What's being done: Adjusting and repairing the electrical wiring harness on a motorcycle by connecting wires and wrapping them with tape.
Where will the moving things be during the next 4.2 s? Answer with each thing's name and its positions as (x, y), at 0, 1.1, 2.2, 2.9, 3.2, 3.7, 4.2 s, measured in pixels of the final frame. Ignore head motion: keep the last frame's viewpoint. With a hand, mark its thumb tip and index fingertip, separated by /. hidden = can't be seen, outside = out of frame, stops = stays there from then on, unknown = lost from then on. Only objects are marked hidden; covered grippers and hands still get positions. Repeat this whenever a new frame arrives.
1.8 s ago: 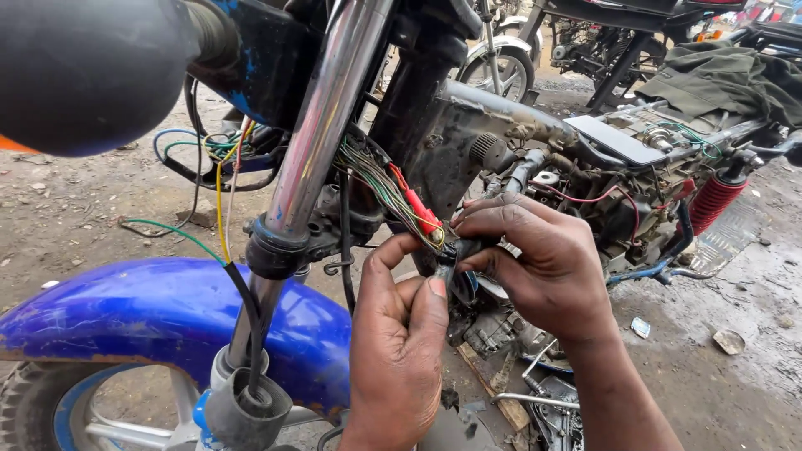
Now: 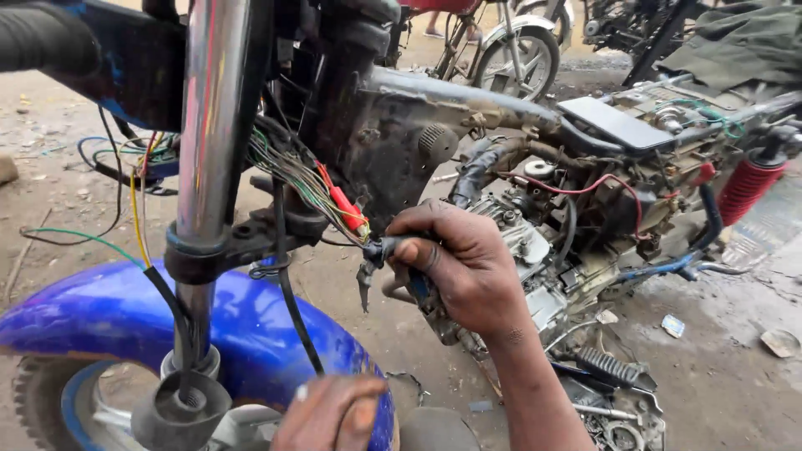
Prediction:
short scrap of old black tape: (365, 283) (369, 310) (380, 211) (399, 231) (416, 238) (406, 427) (381, 390)
left hand: (373, 392)/(393, 379) (363, 252)/(359, 244) (374, 197)/(388, 175) (362, 245)/(366, 211) (380, 227)/(364, 207) (346, 223)/(368, 217) (367, 263)/(351, 230)
right hand: (398, 247)/(394, 241) (395, 255)/(405, 228) (357, 252)/(373, 259) (394, 247)/(388, 253) (421, 253)/(409, 261) (385, 431)/(385, 437) (381, 395)/(414, 413)

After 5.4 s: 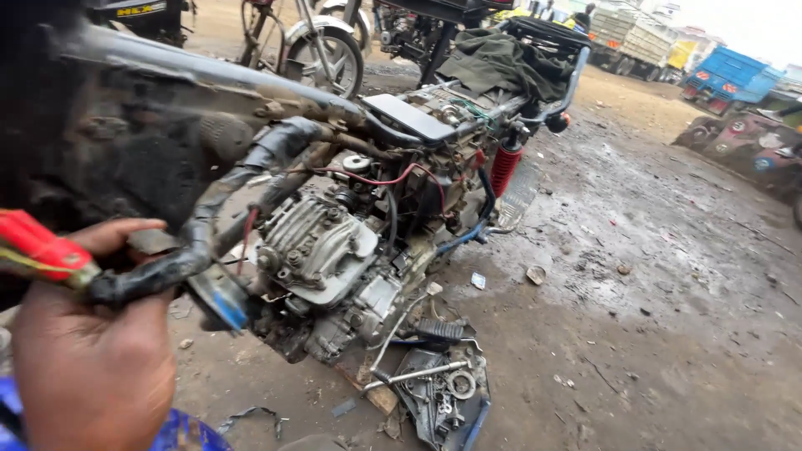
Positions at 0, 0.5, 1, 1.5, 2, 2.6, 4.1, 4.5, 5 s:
taped wiring harness with red connector: (125, 286) (124, 287) (115, 287) (169, 285) (169, 281) (164, 289) (161, 296) (165, 292) (159, 287)
left hand: (165, 255)/(153, 230) (176, 258)/(157, 232) (174, 338)/(139, 303) (231, 205)/(220, 188) (250, 245)/(264, 237) (258, 267)/(306, 214) (276, 242)/(260, 169) (279, 243)/(252, 179) (286, 259)/(265, 186)

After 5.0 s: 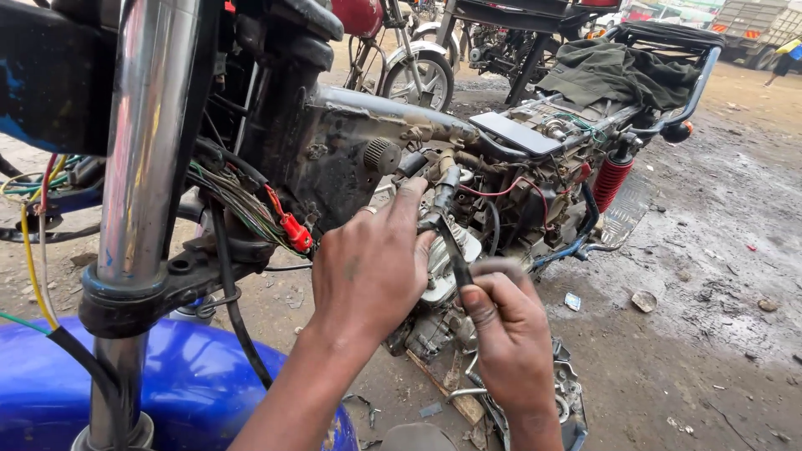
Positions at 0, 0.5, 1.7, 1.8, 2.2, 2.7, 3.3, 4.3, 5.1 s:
taped wiring harness with red connector: (328, 257) (317, 259) (319, 263) (316, 263) (313, 268) (315, 265) (311, 265) (315, 260) (311, 243)
long strip of black tape: (456, 261) (409, 217) (391, 196) (390, 193) (421, 257) (394, 270) (390, 206) (392, 284) (398, 229)
left hand: (428, 238)/(417, 180) (389, 207)/(392, 190) (368, 207)/(365, 185) (372, 207)/(363, 181) (385, 217)/(385, 181) (394, 220)/(403, 203) (364, 206)/(367, 199) (368, 267)/(396, 195) (383, 207)/(362, 192)
right hand: (464, 286)/(455, 302) (446, 242)/(432, 250) (392, 209)/(395, 190) (393, 210)/(393, 200) (434, 276)/(425, 287) (382, 284)/(385, 307) (386, 233)/(398, 204) (394, 318)/(391, 327) (383, 244)/(388, 206)

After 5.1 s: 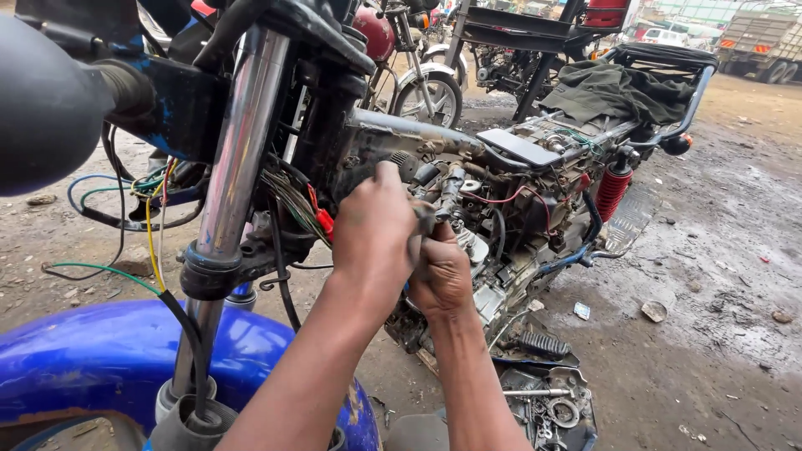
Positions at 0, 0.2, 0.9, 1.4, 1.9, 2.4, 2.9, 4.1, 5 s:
taped wiring harness with red connector: (347, 238) (338, 232) (351, 237) (363, 208) (369, 193) (382, 242) (377, 218) (377, 251) (368, 243)
long strip of black tape: (422, 223) (414, 242) (438, 238) (434, 291) (428, 232) (427, 212) (424, 218) (430, 304) (451, 254)
left hand: (411, 205)/(394, 193) (400, 207)/(379, 193) (410, 249)/(412, 227) (412, 189)/(400, 196) (412, 150)/(397, 151) (384, 264)/(384, 263) (372, 248)/(384, 235) (441, 347)/(439, 330) (414, 244)/(404, 219)
right hand: (410, 236)/(414, 205) (402, 229)/(409, 207) (421, 259)/(412, 276) (446, 300)/(447, 324) (416, 249)/(426, 276) (396, 239)/(407, 212) (398, 259)/(396, 224) (424, 259)/(416, 258) (434, 185)/(428, 191)

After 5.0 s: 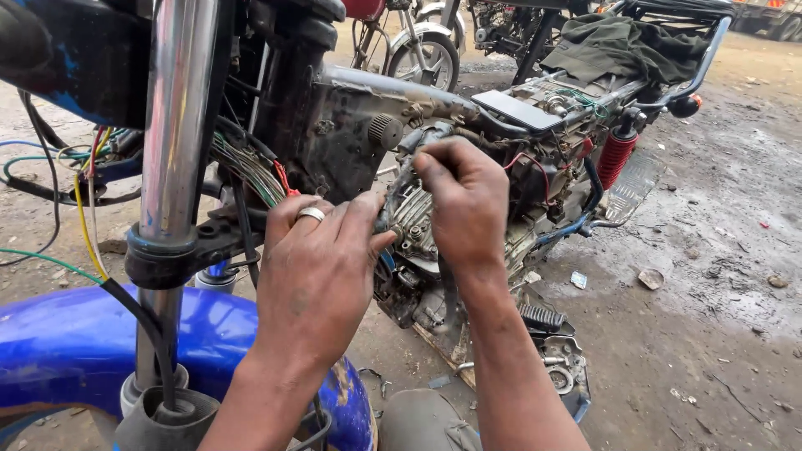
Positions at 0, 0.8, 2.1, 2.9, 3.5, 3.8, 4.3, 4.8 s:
taped wiring harness with red connector: (338, 228) (344, 212) (354, 217) (352, 230) (348, 236) (366, 220) (359, 193) (345, 191)
long strip of black tape: (436, 238) (380, 135) (386, 245) (392, 266) (401, 250) (452, 304) (568, 302) (410, 288)
left hand: (392, 228)/(379, 199) (362, 203)/(335, 194) (377, 219)/(368, 192) (390, 294)/(359, 246) (431, 312)/(420, 265) (422, 207)/(407, 192) (403, 141)/(384, 157) (385, 130)/(367, 174)
right hand: (415, 158)/(408, 164) (395, 99)/(425, 97) (389, 221)/(377, 183) (393, 225)/(389, 217) (399, 243)/(396, 264) (429, 237)/(434, 259) (583, 292)/(574, 287) (409, 252)/(441, 287)

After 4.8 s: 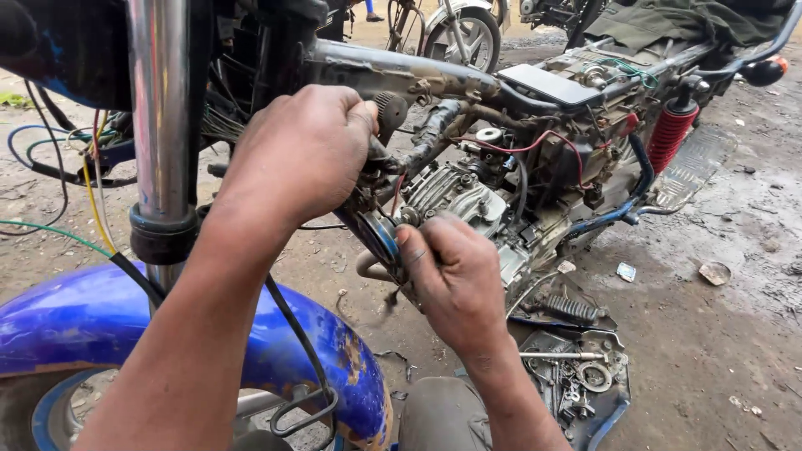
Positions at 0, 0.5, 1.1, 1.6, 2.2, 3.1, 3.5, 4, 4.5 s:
taped wiring harness with red connector: (332, 169) (324, 174) (319, 183) (310, 189) (309, 197) (329, 186) (337, 198) (314, 193) (310, 189)
long strip of black tape: (399, 269) (425, 207) (369, 165) (372, 223) (389, 179) (385, 148) (435, 221) (319, 295) (382, 203)
left hand: (370, 104)/(356, 152) (352, 131)/(360, 135) (380, 193)/(369, 131) (368, 194)/(371, 156) (342, 179)/(358, 179) (353, 154)/(362, 124) (370, 214)/(365, 183) (313, 236)/(382, 154) (335, 185)/(358, 158)
right hand: (399, 232)/(432, 269) (414, 133)/(437, 170) (374, 163)/(380, 157) (350, 241)/(346, 249) (393, 189)/(390, 178) (390, 167)/(404, 131) (425, 230)/(438, 214) (326, 278)/(323, 271) (385, 230)/(378, 213)

